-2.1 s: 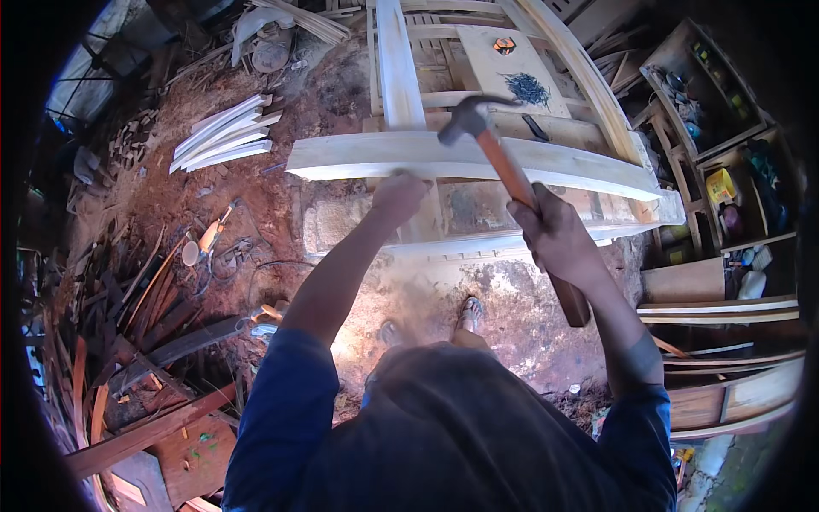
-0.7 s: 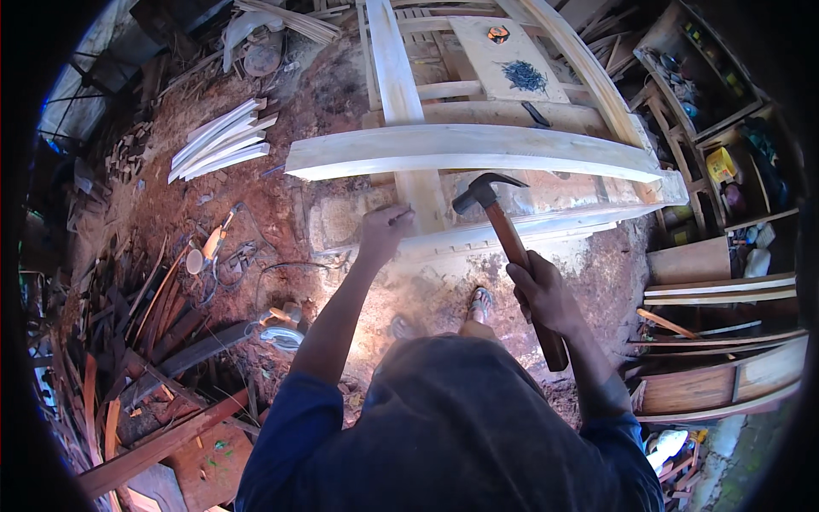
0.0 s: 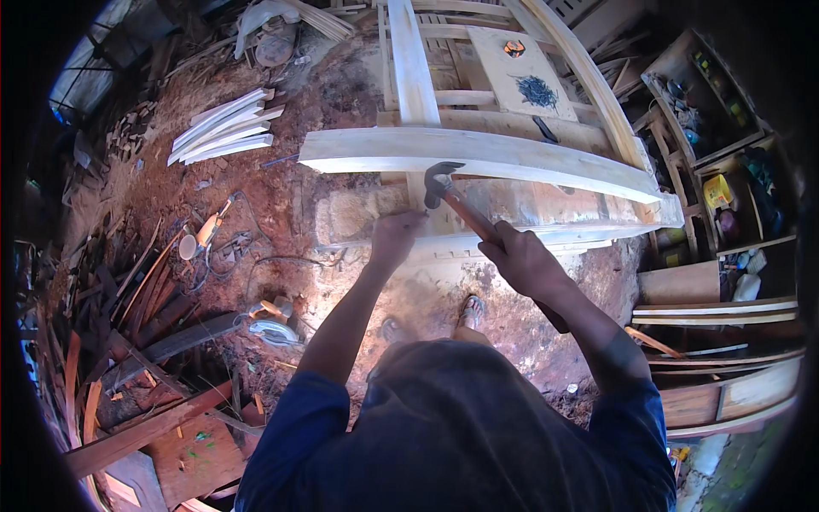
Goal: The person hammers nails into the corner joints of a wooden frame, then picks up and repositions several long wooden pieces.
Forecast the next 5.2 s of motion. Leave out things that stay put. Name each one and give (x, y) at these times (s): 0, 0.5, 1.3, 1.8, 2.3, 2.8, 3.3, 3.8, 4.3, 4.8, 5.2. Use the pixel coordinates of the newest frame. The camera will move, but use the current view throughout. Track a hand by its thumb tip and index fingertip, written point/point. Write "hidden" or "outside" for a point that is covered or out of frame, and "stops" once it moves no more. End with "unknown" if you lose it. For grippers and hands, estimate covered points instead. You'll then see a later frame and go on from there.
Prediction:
claw hammer with wooden handle: (479, 227) (478, 215) (492, 226) (551, 233) (583, 265) (509, 326) (474, 301) (477, 281) (480, 237) (475, 188) (516, 169)
left hand: (421, 221)/(423, 215) (387, 229)/(390, 225) (284, 161)/(300, 185) (289, 155)/(294, 172) (401, 187)/(401, 186) (404, 149)/(407, 153) (434, 145)/(433, 153) (442, 157)/(444, 167) (443, 170)/(444, 176) (441, 170)/(443, 171) (433, 176)/(444, 179)
right hand: (483, 245)/(497, 237) (487, 235)/(492, 218) (501, 256)/(512, 257) (550, 232)/(541, 243) (580, 265)/(571, 272) (502, 325)/(492, 331) (460, 303)/(449, 312) (462, 283)/(455, 292) (463, 247)/(463, 264) (463, 209)/(475, 226) (496, 193)/(504, 217)

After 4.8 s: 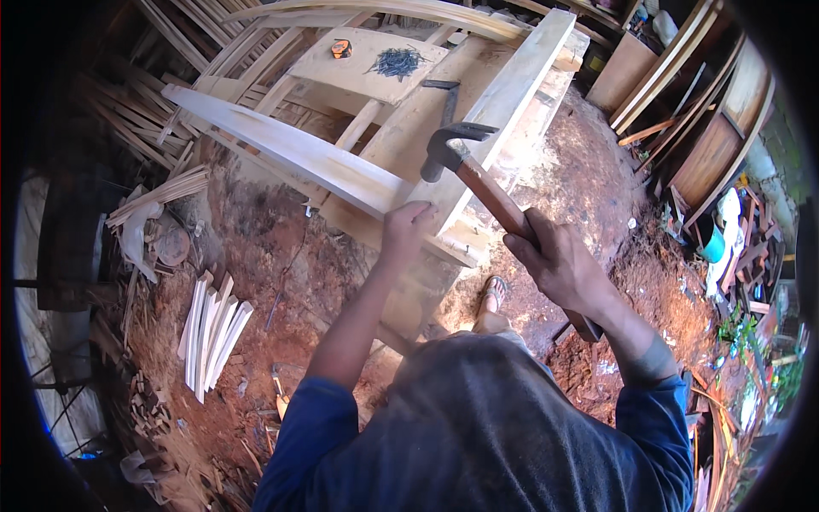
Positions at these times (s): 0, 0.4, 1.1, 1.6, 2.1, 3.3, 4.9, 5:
claw hammer with wooden handle: (502, 211) (525, 170) (513, 235) (580, 180) (597, 165) (512, 249) (512, 217) (509, 214)
left hand: (431, 208)/(430, 206) (429, 219)/(437, 211) (440, 216)/(440, 208) (475, 185)/(445, 166) (479, 185)/(447, 172) (395, 167)/(400, 169) (410, 197)/(411, 207) (410, 198)/(410, 208)
right hand: (515, 238)/(529, 238) (535, 208)/(552, 215) (522, 256)/(535, 257) (578, 235)/(582, 242) (594, 212)/(591, 215) (513, 270)/(525, 273) (516, 241)/(525, 249) (514, 239)/(523, 247)

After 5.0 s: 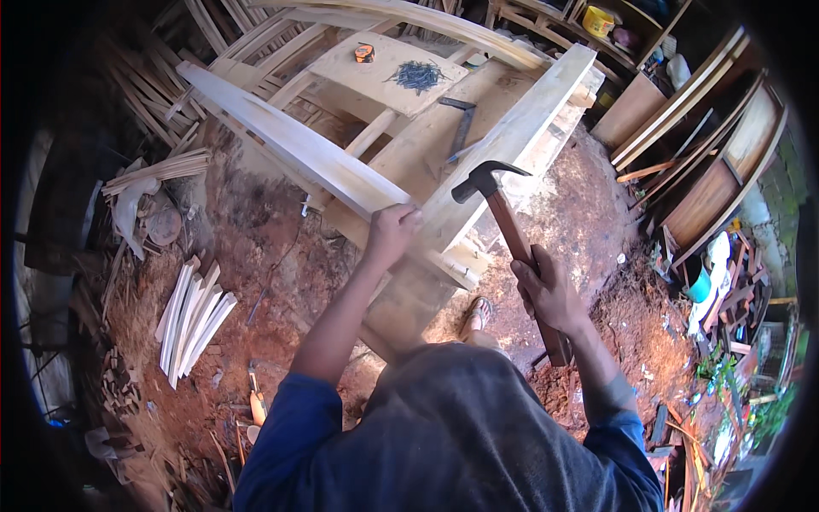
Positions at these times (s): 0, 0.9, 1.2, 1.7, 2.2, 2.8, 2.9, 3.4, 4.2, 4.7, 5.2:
claw hammer with wooden handle: (514, 241) (481, 178) (490, 214) (489, 206) (499, 216) (550, 189) (582, 198) (592, 182) (456, 107) (464, 106) (464, 106)
wide pale wooden plank: (509, 141) (509, 141) (509, 141) (509, 141) (509, 141) (509, 141) (509, 141) (509, 141) (496, 162) (482, 156) (487, 143)
long whitish wooden rail: (289, 137) (289, 137) (289, 137) (289, 137) (289, 137) (289, 137) (289, 137) (289, 137) (289, 137) (289, 137) (275, 193)
left hand: (418, 212)/(416, 222) (418, 219)/(418, 214) (419, 219)/(420, 211) (408, 228)/(407, 231) (408, 228)/(407, 231) (402, 232)/(398, 233) (403, 233)/(405, 238) (407, 233)/(411, 254) (420, 271)/(429, 278) (400, 253)/(377, 254) (381, 256)/(357, 259)
right hand: (517, 265)/(523, 273) (492, 209)/(509, 210) (498, 226)/(510, 228) (492, 221)/(503, 218) (496, 232)/(514, 233) (572, 212)/(578, 211) (600, 218)/(605, 223) (606, 191)/(609, 201) (487, 119)/(476, 120) (541, 84)/(547, 84) (582, 100)/(580, 98)

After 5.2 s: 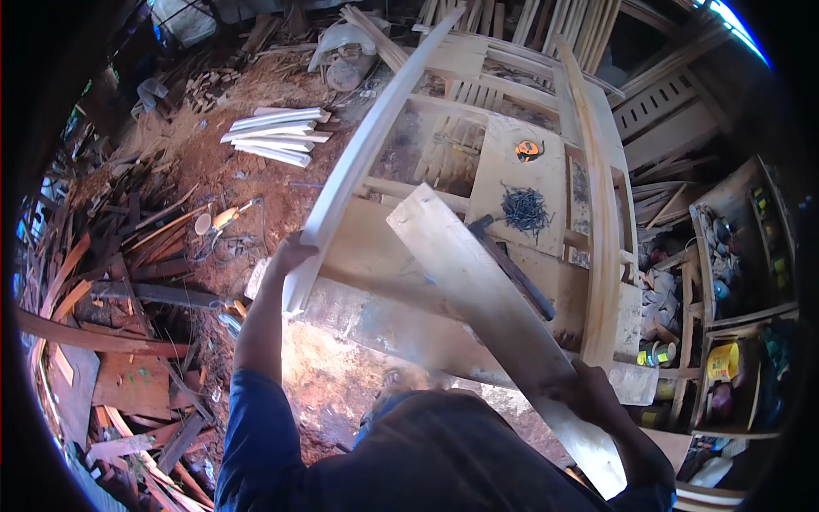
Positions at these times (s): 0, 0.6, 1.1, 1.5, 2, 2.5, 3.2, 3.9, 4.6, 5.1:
wide pale wooden plank: (499, 314) (475, 350) (496, 373) (529, 393) (528, 389) (508, 377) (455, 366) (549, 384) (560, 384) (558, 386)
long whitish wooden rail: (358, 151) (392, 122) stops
long yellowish wooden rail: (601, 205) (601, 205) (614, 233) (644, 263) (674, 299) (671, 271) (661, 258) (670, 290) (668, 322) (671, 319)
left hand: (326, 252)/(323, 236) (457, 337)/(483, 301) (448, 336)/(452, 313) (435, 330)/(441, 311) (427, 334)/(435, 315) (420, 333)/(429, 308) (439, 372)/(429, 345) (485, 381)/(499, 351) (480, 386)/(485, 358) (488, 386)/(490, 358)
right hand: (552, 383)/(565, 384) (458, 340)/(477, 332) (592, 308)/(615, 299) (628, 329)/(637, 322) (635, 419)/(650, 405) (645, 339)/(667, 320) (599, 422)/(606, 404) (646, 373)/(671, 350) (624, 466)/(639, 447) (642, 408)/(655, 390)

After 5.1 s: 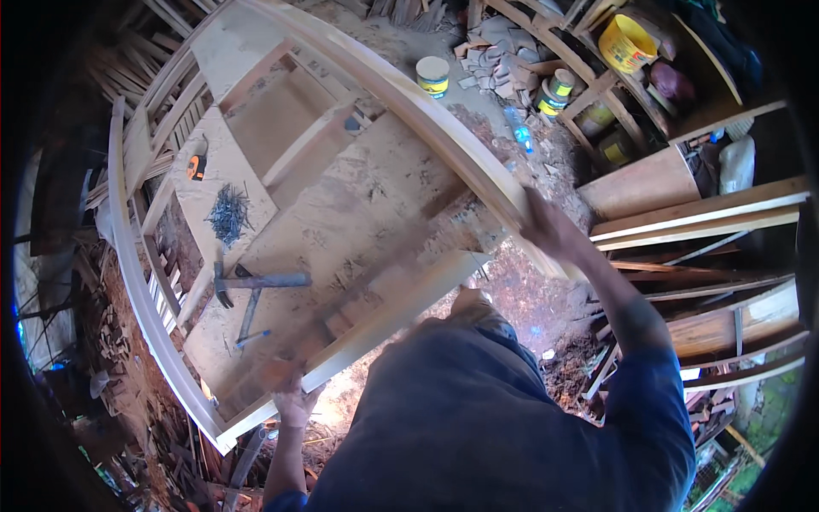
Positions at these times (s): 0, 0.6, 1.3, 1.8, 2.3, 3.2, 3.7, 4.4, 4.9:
claw hammer with wooden handle: (257, 282) (257, 282) (249, 282) (422, 224) (564, 232) (569, 222) (567, 224) (566, 230) (543, 235)
wide pale wooden plank: (365, 335) (370, 333) (341, 354) (358, 339) (371, 333) stops
long yellowish wooden rail: (416, 115) (359, 115) (411, 149) stops
left hand: (327, 380)/(305, 362) (331, 377)/(309, 360) (314, 387)/(291, 376) (312, 390)/(288, 372) (485, 292)/(489, 252) (485, 297)/(482, 252) (457, 296)/(487, 252) (462, 294)/(481, 252) (490, 292)/(488, 251)
right hand: (523, 231)/(525, 187) (433, 191)/(438, 151) (272, 280)/(270, 267) (463, 268)/(464, 244) (563, 245)/(565, 258) (574, 238)/(572, 249) (577, 245)/(576, 254) (570, 240)/(571, 253) (552, 248)/(556, 262)

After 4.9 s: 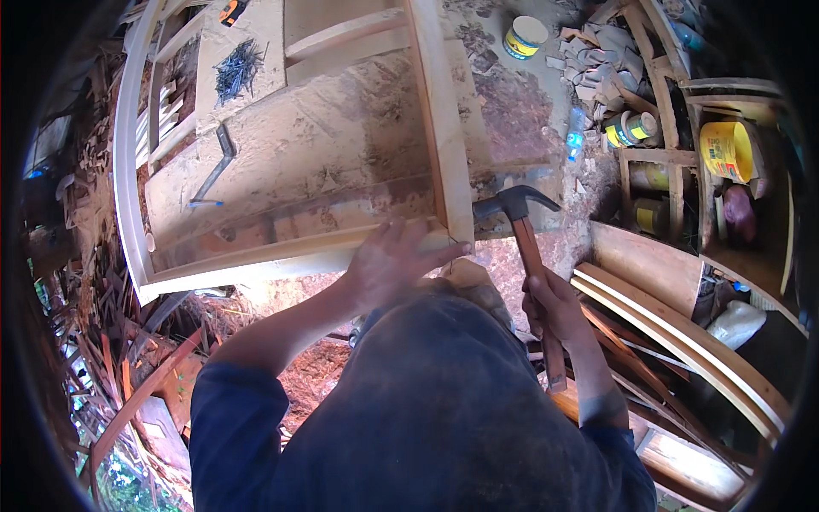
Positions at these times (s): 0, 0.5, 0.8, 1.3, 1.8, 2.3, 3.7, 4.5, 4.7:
claw hammer with wooden handle: (531, 262) (523, 271) (540, 273) (557, 266) (593, 264) (600, 279) (522, 296) (638, 279) (578, 266)
wide pale wooden plank: (302, 260) (304, 259) (306, 257) (302, 259) (319, 259) (316, 259) (305, 258) stops
left hand: (444, 282)/(467, 242) (430, 266)/(467, 246) (433, 272)/(466, 243) (434, 277)/(463, 244) (441, 276)/(460, 243) (441, 277)/(458, 241) (430, 268)/(455, 242) (416, 264)/(429, 213) (375, 259)/(378, 224)
right hand: (531, 277)/(527, 290) (518, 288)/(516, 295) (542, 288)/(535, 301) (557, 277)/(548, 291) (600, 268)/(590, 283) (607, 290)/(597, 305) (607, 291)/(591, 309) (641, 270)/(627, 283) (572, 262)/(565, 280)

